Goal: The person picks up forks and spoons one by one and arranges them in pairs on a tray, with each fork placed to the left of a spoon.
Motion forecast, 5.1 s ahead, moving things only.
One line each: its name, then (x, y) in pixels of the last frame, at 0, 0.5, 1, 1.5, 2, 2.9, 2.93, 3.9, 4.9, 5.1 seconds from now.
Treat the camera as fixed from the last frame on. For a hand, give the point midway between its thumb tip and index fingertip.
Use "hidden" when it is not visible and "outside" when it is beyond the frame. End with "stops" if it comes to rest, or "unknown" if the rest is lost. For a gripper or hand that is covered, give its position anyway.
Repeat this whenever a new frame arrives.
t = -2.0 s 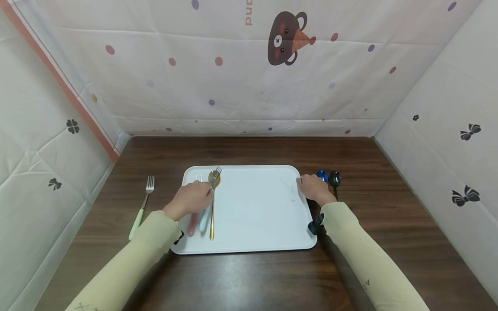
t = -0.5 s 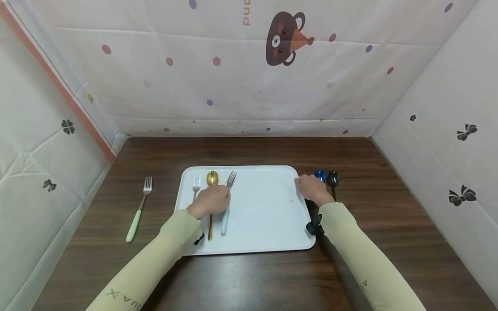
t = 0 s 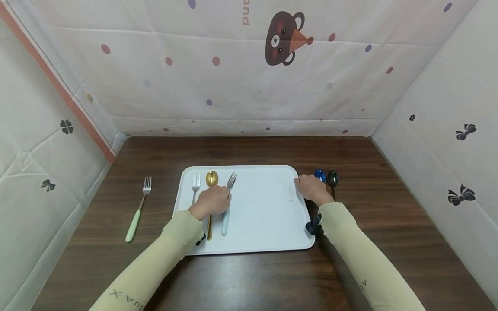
left hand: (229, 200) (227, 200) (225, 202) (227, 201) (225, 201) (205, 195) (204, 195) (177, 195) stops

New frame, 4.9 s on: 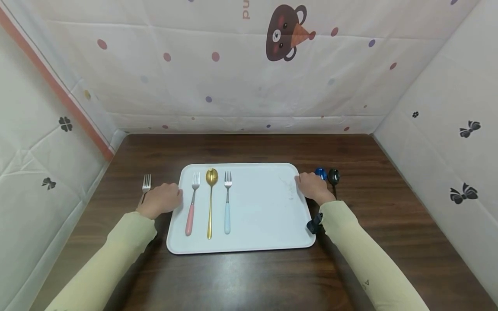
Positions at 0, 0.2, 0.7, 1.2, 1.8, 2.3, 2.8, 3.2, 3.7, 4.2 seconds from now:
right hand: (301, 179) (301, 179) (301, 179) (306, 176) (323, 182) (325, 191) (325, 192) (325, 193) (325, 194) (320, 192)

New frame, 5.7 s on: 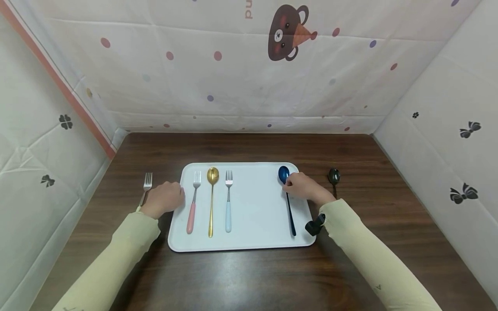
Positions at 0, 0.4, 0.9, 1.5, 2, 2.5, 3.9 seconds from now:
metallic blue spoon: (288, 200) (281, 200) (275, 201) (268, 200) (262, 200) (257, 201) (250, 201)
right hand: (288, 192) (281, 192) (275, 193) (268, 192) (262, 192) (257, 192) (251, 193)

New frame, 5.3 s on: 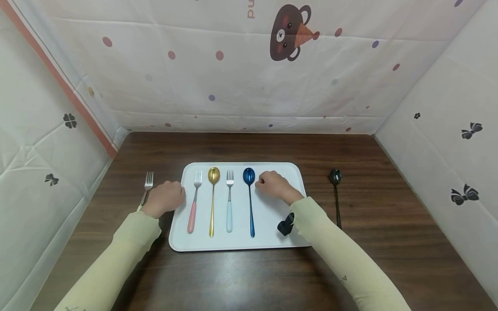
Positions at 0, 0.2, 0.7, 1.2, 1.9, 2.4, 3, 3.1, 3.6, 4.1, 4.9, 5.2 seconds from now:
left hand: (179, 196) (179, 196) (179, 195) (179, 195) (179, 196) (179, 196) (179, 193) (179, 193) (171, 192) (146, 196) (139, 201) (139, 202)
right hand: (261, 187) (265, 188) (275, 186) (285, 182) (304, 182) stops

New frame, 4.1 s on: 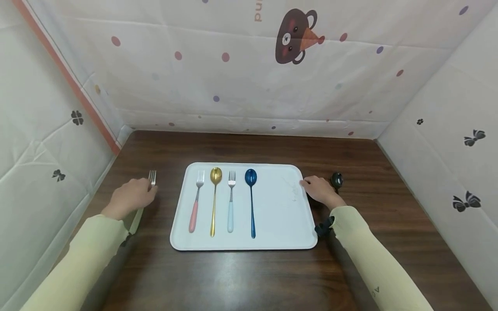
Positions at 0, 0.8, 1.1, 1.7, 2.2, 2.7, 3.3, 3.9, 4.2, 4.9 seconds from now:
fork with light green handle: (144, 203) (144, 203) (143, 203) (144, 203) (144, 203) (144, 203) (149, 198) (158, 190) (165, 189) (183, 184)
left hand: (149, 194) (143, 199) (143, 200) (142, 201) (142, 199) (144, 198) (149, 191) (157, 185) (164, 183) (183, 177)

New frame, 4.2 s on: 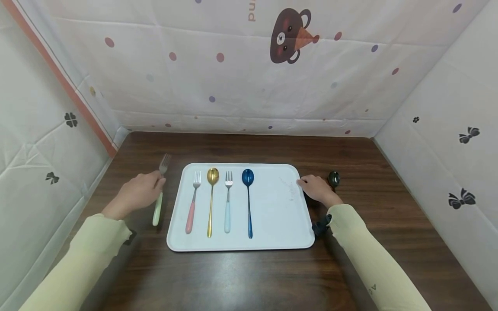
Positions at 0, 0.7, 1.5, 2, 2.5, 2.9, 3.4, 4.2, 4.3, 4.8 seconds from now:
fork with light green handle: (161, 190) (179, 185) (204, 187) (217, 188) (229, 189) (238, 192) (249, 198) (261, 201) (263, 201) (267, 201)
left hand: (160, 184) (179, 179) (204, 181) (219, 182) (232, 183) (241, 187) (252, 193) (264, 197) (265, 197) (269, 198)

